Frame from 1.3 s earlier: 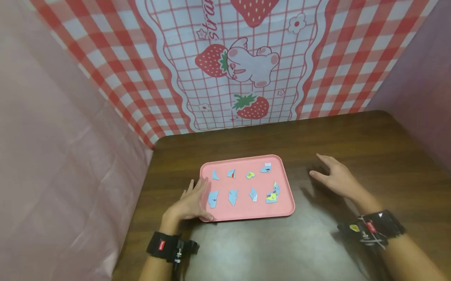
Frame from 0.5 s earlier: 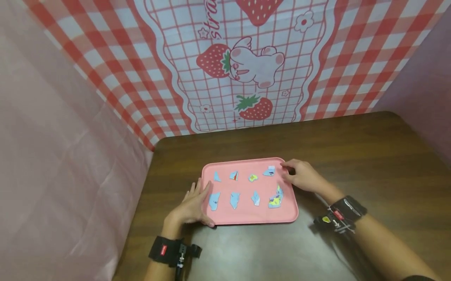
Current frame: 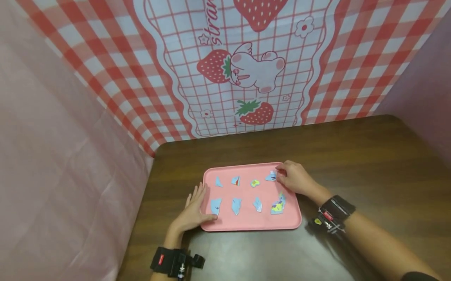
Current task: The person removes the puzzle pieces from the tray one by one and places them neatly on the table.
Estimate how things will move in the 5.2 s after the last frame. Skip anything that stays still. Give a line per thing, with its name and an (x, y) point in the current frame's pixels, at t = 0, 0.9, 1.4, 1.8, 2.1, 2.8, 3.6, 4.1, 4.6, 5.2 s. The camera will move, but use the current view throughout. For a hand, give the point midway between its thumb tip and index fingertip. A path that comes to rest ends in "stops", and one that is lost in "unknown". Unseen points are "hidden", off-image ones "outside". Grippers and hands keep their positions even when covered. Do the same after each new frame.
blue and white puzzle piece: (271, 176) (271, 175) (270, 176) (271, 174) (273, 174) (282, 172) (292, 169) (296, 168) (301, 169) (302, 172)
left hand: (217, 198) (217, 204) (215, 208) unknown
right hand: (280, 172) (276, 174) (276, 173) (277, 171) (279, 170) (288, 168) (297, 164) (303, 163) (307, 164) (309, 167)

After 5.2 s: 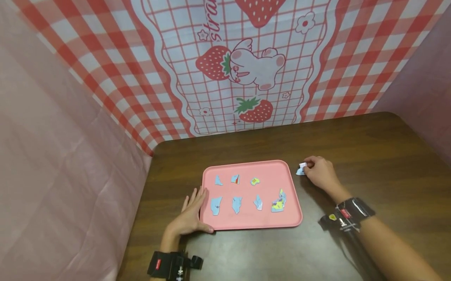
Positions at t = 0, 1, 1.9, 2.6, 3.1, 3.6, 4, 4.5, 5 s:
large blue, yellow and purple puzzle piece: (280, 203) (280, 203) (281, 201) (276, 201) (276, 200) (279, 197) (287, 189) (303, 181) (317, 175)
right hand: (309, 165) (300, 169) (281, 199) (276, 194) (277, 194) (281, 188) (291, 181) (308, 174) (321, 167)

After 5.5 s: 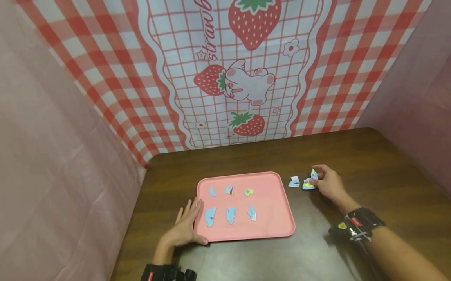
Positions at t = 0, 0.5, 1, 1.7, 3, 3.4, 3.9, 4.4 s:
large blue, yellow and purple puzzle piece: (310, 181) (311, 180) (310, 181) (311, 183) (308, 177) (307, 175) (305, 172) (305, 172)
right hand: (315, 174) (314, 173) (315, 175) (314, 177) (313, 169) (295, 170) (258, 198) (250, 206)

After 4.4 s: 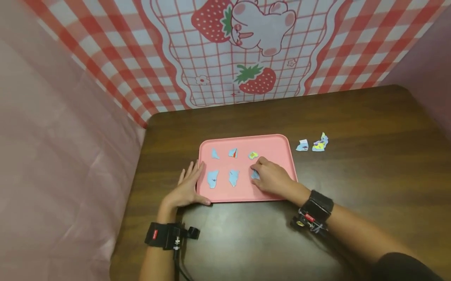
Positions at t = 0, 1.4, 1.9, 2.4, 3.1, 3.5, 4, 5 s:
small light blue puzzle piece: (254, 175) (254, 175) (255, 175) (266, 166) (287, 157) (303, 151) (327, 143) (337, 144)
right hand: (255, 174) (257, 173) (258, 171) (269, 162) (291, 151) (308, 147) (331, 140) (342, 140)

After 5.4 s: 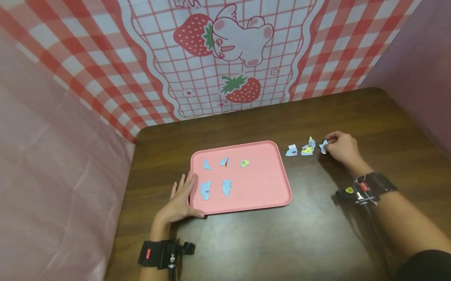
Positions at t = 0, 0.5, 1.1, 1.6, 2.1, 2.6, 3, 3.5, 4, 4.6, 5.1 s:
small yellow-green puzzle piece: (245, 164) (245, 164) (245, 164) (245, 164) (245, 164) (247, 165) (247, 166) (252, 163) (276, 153) (329, 141) (339, 141)
right hand: (328, 143) (330, 144) (315, 141) (256, 162) (249, 162) (251, 164) (252, 164) (256, 161) (278, 150) (334, 138) (344, 138)

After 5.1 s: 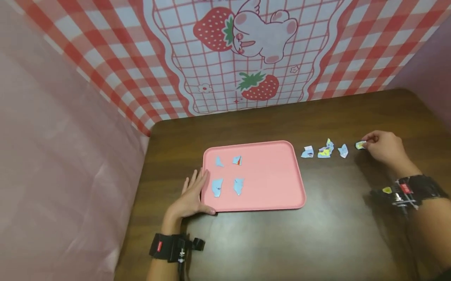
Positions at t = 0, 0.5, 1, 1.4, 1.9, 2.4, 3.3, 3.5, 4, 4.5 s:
right hand: (365, 142) (367, 143) (368, 143) (369, 142) (370, 142) (376, 135) (289, 151) (271, 157) (247, 182) (242, 186)

